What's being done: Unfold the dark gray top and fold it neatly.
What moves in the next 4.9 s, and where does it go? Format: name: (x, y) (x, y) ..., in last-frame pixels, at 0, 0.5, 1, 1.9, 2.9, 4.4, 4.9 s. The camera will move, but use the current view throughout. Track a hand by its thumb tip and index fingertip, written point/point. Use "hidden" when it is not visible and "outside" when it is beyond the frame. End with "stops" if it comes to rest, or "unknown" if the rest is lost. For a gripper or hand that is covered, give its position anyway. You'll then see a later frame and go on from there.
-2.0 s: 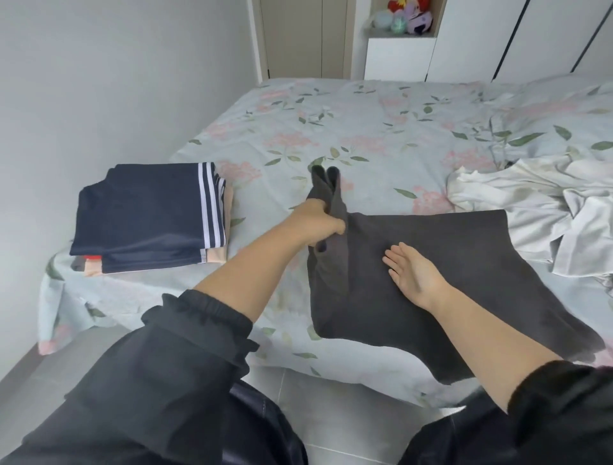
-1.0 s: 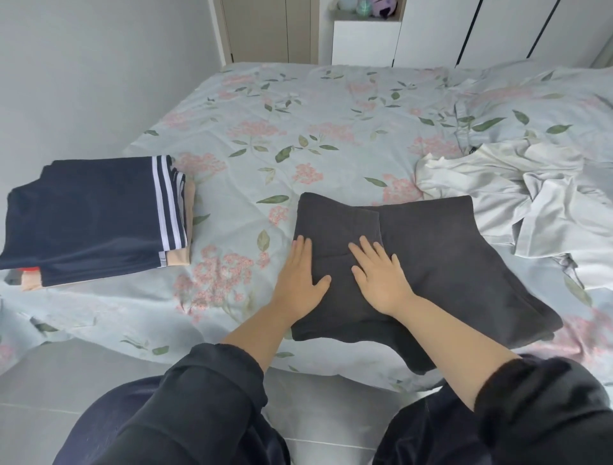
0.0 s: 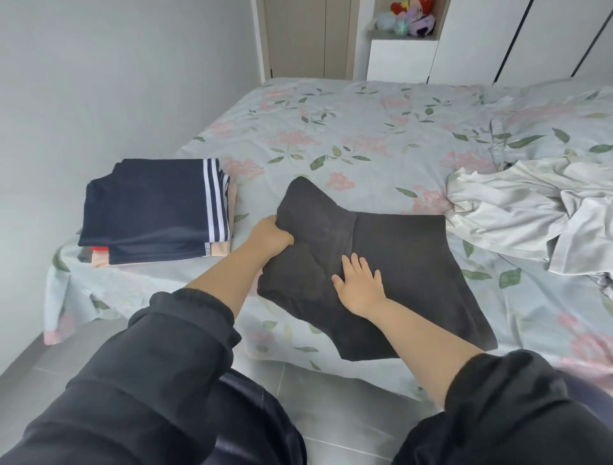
dark gray top with yellow print: (375, 270) (405, 279) (407, 286) (403, 279) (408, 280) (363, 270) (361, 270)
left hand: (289, 240)/(293, 230) (428, 248)/(423, 221) (394, 273)/(367, 242) (378, 340)/(364, 340) (389, 289)/(386, 290) (303, 241)/(299, 240) (287, 241)/(285, 255)
right hand: (335, 274)/(345, 254) (451, 248)/(432, 254) (445, 268)/(449, 257) (425, 274)/(426, 251) (457, 319)/(447, 324) (444, 262)/(434, 251) (439, 227)/(444, 242)

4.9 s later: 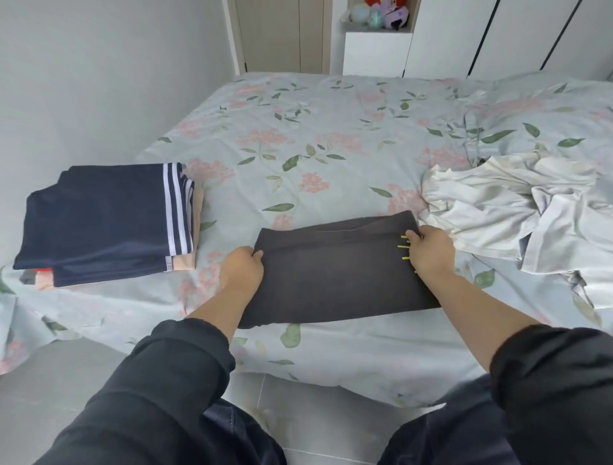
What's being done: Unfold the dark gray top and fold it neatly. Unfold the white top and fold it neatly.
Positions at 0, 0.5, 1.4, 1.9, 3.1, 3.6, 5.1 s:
dark gray top with yellow print: (340, 271) (343, 274) (323, 231) (184, 146) (134, 198) stops
white T-shirt with lettering: (529, 211) (529, 211) (529, 211) (529, 211) (529, 211) (529, 211) (502, 220)
left hand: (256, 250)/(254, 266) (309, 258)/(304, 240) (251, 232)/(269, 236) outside/(28, 107) (213, 211)/(207, 183) (379, 260)/(378, 238) (371, 246)/(362, 224)
right hand: (412, 231)/(418, 246) (374, 247)/(375, 232) (394, 229)/(387, 226) (217, 106)/(203, 105) (240, 215)/(244, 185) (417, 272)/(428, 248) (506, 241)/(512, 226)

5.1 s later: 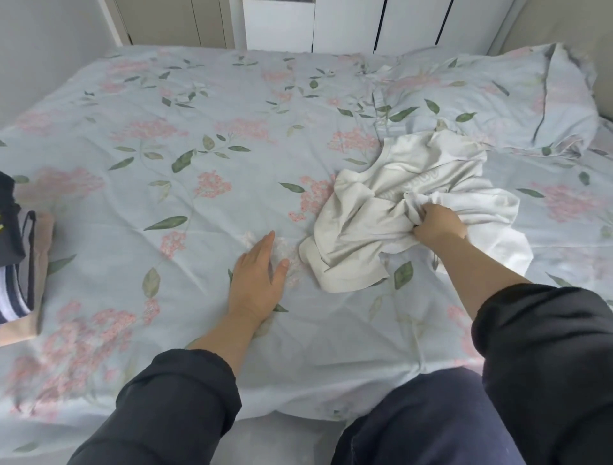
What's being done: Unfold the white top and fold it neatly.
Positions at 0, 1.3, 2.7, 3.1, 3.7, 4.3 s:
white T-shirt with lettering: (414, 206) (282, 344) (274, 331) (270, 239) (279, 274) (288, 281)
left hand: (282, 258)/(270, 232) (31, 250)/(52, 244) (192, 249)/(191, 238) (147, 110)/(156, 112) (307, 247)/(301, 226) (306, 251)/(301, 231)
right hand: (419, 227)/(423, 211) (314, 256)/(318, 249) (334, 238)/(353, 218) (360, 119)/(357, 118) (390, 215)/(387, 214) (433, 182)/(429, 189)

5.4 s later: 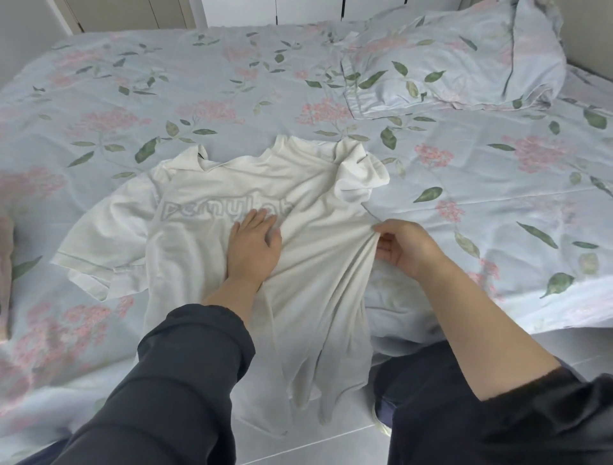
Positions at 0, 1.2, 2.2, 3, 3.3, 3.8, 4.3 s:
white T-shirt with lettering: (259, 268) (286, 287) (274, 281) (274, 277) (275, 278) (275, 277) (278, 268)
left hand: (272, 227)/(272, 212) (299, 248)/(297, 229) (313, 248)/(304, 217) (311, 235)/(307, 208) (311, 234)/(306, 209) (310, 234)/(305, 209) (312, 229)/(308, 203)
right hand: (370, 232)/(368, 228) (413, 254)/(422, 285) (365, 188)/(370, 199) (391, 184)/(393, 187) (388, 184)/(387, 194) (413, 206)/(416, 208) (351, 156)/(354, 144)

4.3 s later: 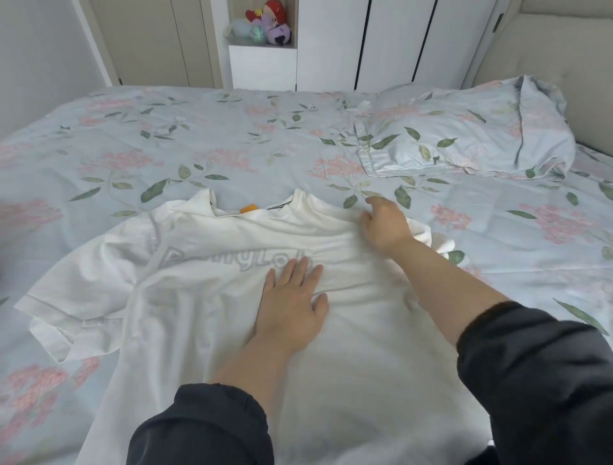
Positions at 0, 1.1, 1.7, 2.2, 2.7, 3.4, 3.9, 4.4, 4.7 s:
white T-shirt with lettering: (278, 331) (277, 317) (283, 310) (281, 309) (279, 311) (273, 308) (281, 308) (283, 313) (285, 316)
left hand: (321, 289)/(318, 258) (326, 272)/(328, 242) (312, 252)/(314, 245) (313, 253)/(313, 249) (317, 255)/(315, 251) (389, 267)/(381, 248) (400, 272)/(398, 253) (418, 296)/(403, 293) (413, 298)/(425, 307)
right hand: (366, 212)/(369, 200) (418, 236)/(434, 245) (404, 252)/(424, 266) (396, 227)/(394, 244) (455, 219)/(463, 228) (441, 248)/(423, 229) (456, 231)/(460, 248) (454, 239)/(467, 248) (480, 273)/(475, 278)

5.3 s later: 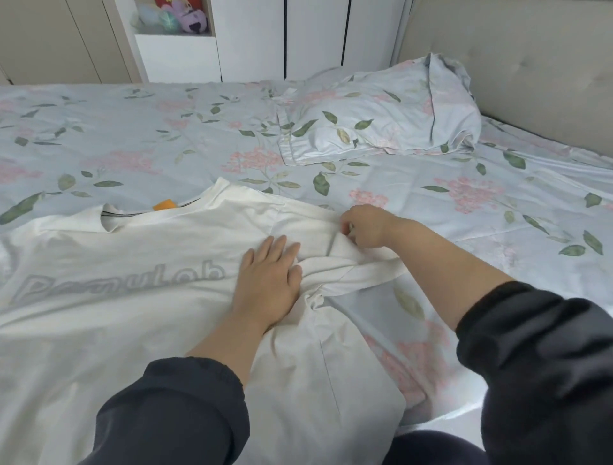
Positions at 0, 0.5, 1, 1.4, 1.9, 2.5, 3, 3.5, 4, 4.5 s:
white T-shirt with lettering: (187, 331) (189, 327) (176, 329) (167, 346) (173, 361) (171, 378) (180, 361) (161, 361) (157, 386) (140, 404)
left hand: (295, 261)/(296, 239) (299, 263)/(299, 240) (300, 265)/(302, 246) (334, 342)/(363, 335) (276, 307)/(306, 303) (88, 369)/(111, 331) outside outside outside outside
right hand: (357, 232)/(346, 236) (407, 230)/(406, 244) (372, 251)/(400, 274) (385, 260)/(407, 264) (390, 265)/(395, 280) (176, 351)/(194, 306) (61, 360)/(85, 314) (79, 355)/(97, 311) (80, 359)/(76, 334) (75, 365)/(76, 340)

